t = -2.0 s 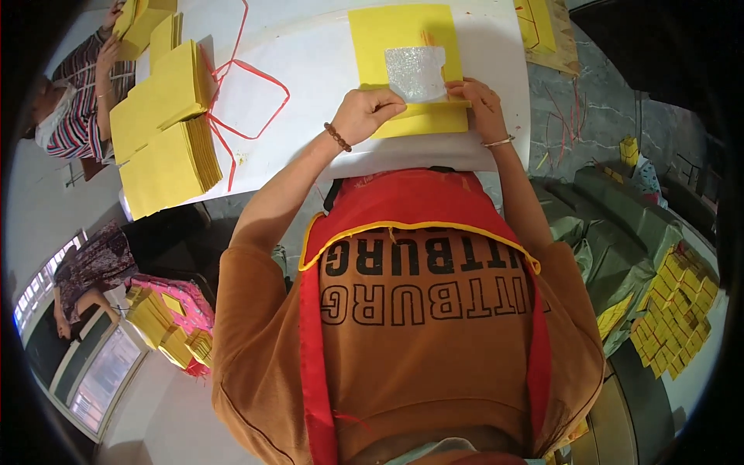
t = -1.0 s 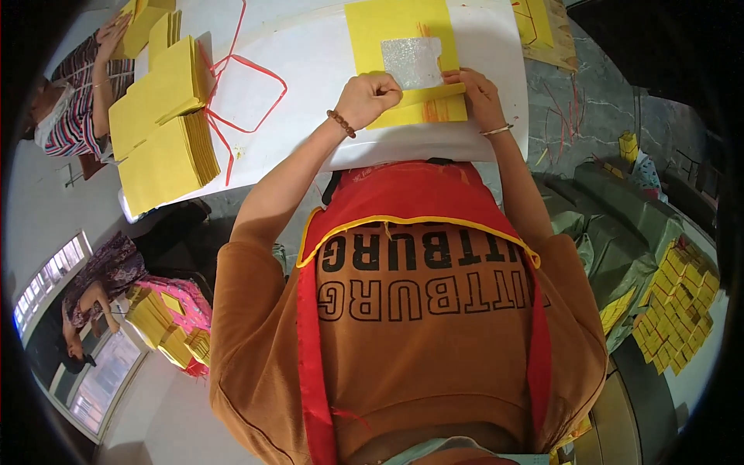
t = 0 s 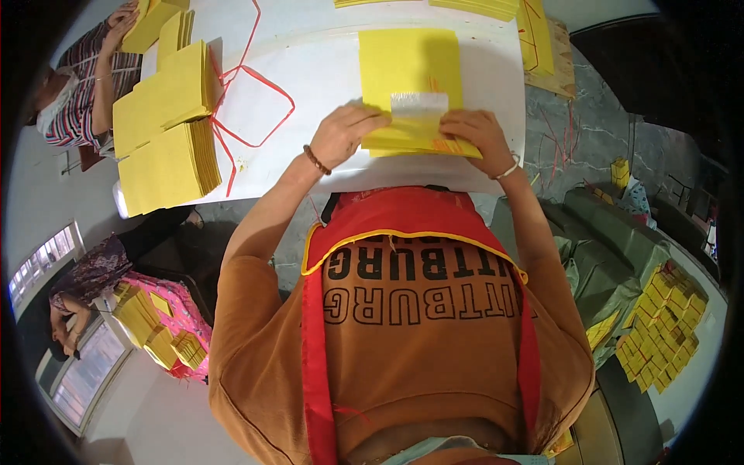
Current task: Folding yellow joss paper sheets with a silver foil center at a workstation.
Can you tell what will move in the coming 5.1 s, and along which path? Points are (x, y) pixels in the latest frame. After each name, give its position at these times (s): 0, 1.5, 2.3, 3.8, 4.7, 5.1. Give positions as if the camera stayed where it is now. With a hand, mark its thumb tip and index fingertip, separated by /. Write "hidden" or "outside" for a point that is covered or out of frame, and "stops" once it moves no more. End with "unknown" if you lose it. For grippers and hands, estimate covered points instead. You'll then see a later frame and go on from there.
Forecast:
yellow joss paper sheet with silver foil: (415, 102) (414, 86) (422, 90) (298, 5) (291, 9) (291, 9)
yellow joss paper sheet with silver foil: hidden hidden hidden (423, 99) (408, 79) (407, 78)
left hand: (365, 126)/(385, 117) (410, 107)/(417, 80) (417, 111)/(426, 87) (309, 21)/(307, 4) (398, 128)/(397, 125) (394, 122)/(393, 120)
right hand: (457, 139)/(446, 123) (436, 100)/(451, 82) (445, 100)/(454, 77) (455, 116)/(472, 90) (466, 98)/(452, 97) (465, 97)/(451, 96)

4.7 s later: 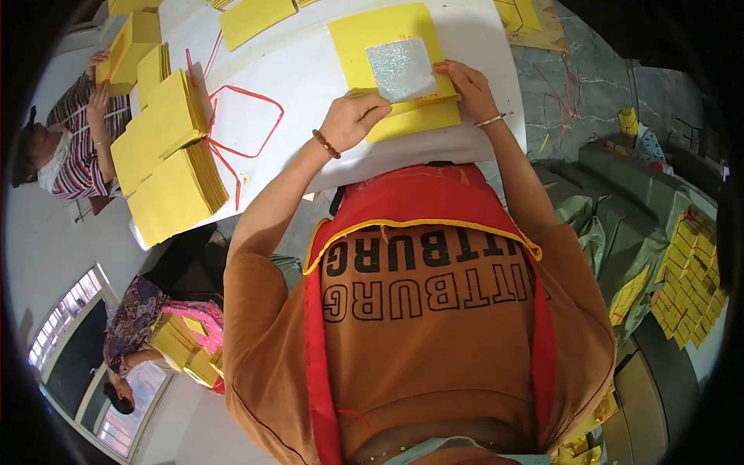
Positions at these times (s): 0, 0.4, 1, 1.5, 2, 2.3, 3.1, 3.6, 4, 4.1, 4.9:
yellow joss paper sheet with silver foil: (391, 60) (389, 60) (389, 60) (394, 62) (401, 84) (398, 65) (401, 68) (398, 67) (400, 68) (401, 68) (396, 61)
left hand: (387, 111)/(387, 107) (383, 105)/(382, 103) (381, 100)/(382, 105) (380, 136)/(389, 97) (358, 125)/(379, 109) (364, 77)/(361, 79) (369, 80)/(363, 87) (372, 72)/(354, 53) (407, 93)/(406, 66) (408, 93)/(407, 66) (417, 101)/(416, 71)
right hand: (451, 67)/(438, 69) (450, 66)/(436, 68) (452, 65)/(437, 67) (441, 94)/(437, 82) (445, 107)/(438, 99) (437, 71)/(440, 58) (438, 74)/(439, 71) (439, 73)/(439, 67) (426, 89)/(439, 67) (424, 99)/(437, 69) (453, 93)/(449, 73)

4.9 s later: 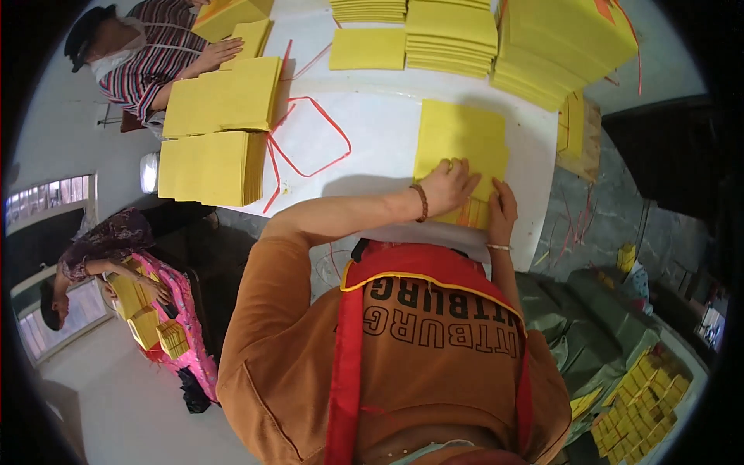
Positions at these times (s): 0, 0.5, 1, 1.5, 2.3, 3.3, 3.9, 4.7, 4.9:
yellow joss paper sheet with silver foil: (465, 157) (346, 31) (373, 47) stops
left hand: (462, 195)/(474, 171) (330, 58)/(332, 39) (372, 69)/(381, 49) (385, 68)/(381, 44) (439, 214)/(448, 203) (441, 184)/(437, 184) (424, 187)/(438, 178) (432, 151)/(426, 151) (429, 149)/(424, 151)
right hand: (491, 198)/(496, 180) (477, 209)/(499, 184) (481, 211)/(497, 189) (479, 209)/(494, 188) (491, 192)/(484, 188) (482, 195)/(484, 186) (480, 200)/(486, 187) (485, 176)/(496, 164) (481, 170)/(495, 159)

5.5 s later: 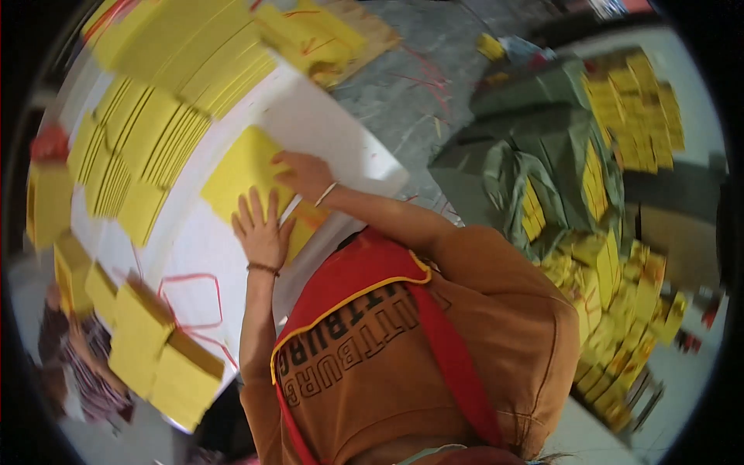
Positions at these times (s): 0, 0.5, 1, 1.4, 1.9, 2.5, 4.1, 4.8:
yellow joss paper sheet with silver foil: (263, 184) (266, 181) (256, 183) (154, 246) (137, 202) (143, 216) (138, 211) (138, 211)
left hand: (291, 220)/(277, 192) (276, 216)/(268, 190) (260, 207)/(256, 181) (159, 267)/(156, 258) (151, 224)/(143, 202) (152, 223)/(133, 208) (269, 233)/(262, 217) (255, 236)/(254, 234)
right hand: (277, 177)/(276, 162) (284, 190)/(272, 174) (287, 171)/(277, 164) (306, 166)/(298, 154) (311, 170)/(302, 162) (289, 189)/(284, 174) (305, 179)/(301, 171) (310, 190)/(304, 181)

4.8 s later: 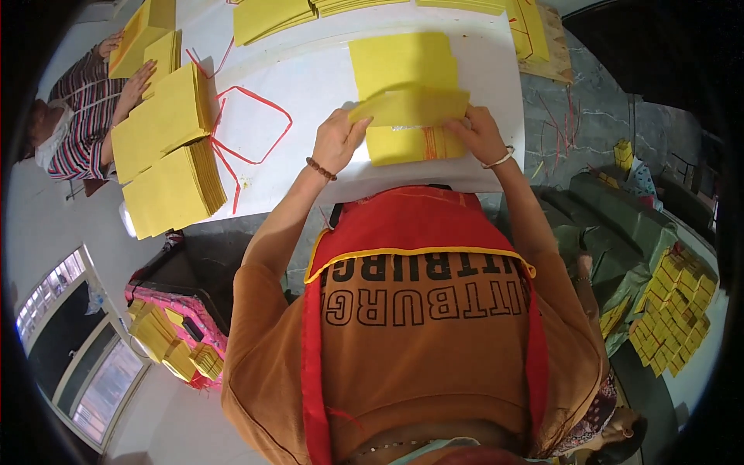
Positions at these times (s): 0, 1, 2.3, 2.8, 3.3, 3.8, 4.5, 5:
yellow joss paper sheet with silver foil: (408, 105) (405, 81) (406, 76) (404, 76) (411, 66) (263, 11) (270, 17) (269, 13)
left hand: (366, 121)/(363, 118) (360, 88)/(350, 74) (386, 111)/(407, 83) (399, 112)/(420, 85) (376, 89)/(398, 65) (240, 42)/(245, 16) (256, 27)/(268, 1) (278, 26)/(274, 4)
right hand: (443, 129)/(443, 117) (434, 92)/(443, 83) (385, 128)/(400, 92) (387, 135)/(400, 92) (418, 113)/(446, 79) (432, 133)/(442, 105) (416, 123)/(425, 96) (417, 123)/(425, 96)

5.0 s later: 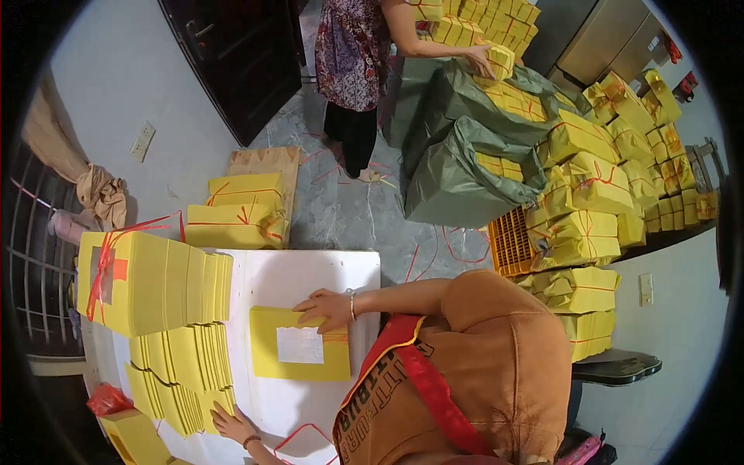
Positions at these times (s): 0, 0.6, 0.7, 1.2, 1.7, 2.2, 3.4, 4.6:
left hand: (231, 407)/(212, 403) (230, 406)/(207, 407) (234, 409)/(214, 416) (297, 373)/(277, 380) (305, 367)/(280, 377) (315, 359)/(293, 371) (318, 360)/(304, 377) (303, 373)/(293, 363)
right hand: (323, 334)/(301, 324) (320, 337)/(298, 326) (320, 336)/(298, 325) (320, 336)/(297, 324) (321, 337)/(298, 324) (328, 328)/(302, 310) (315, 316)/(303, 309) (301, 320)/(296, 305)

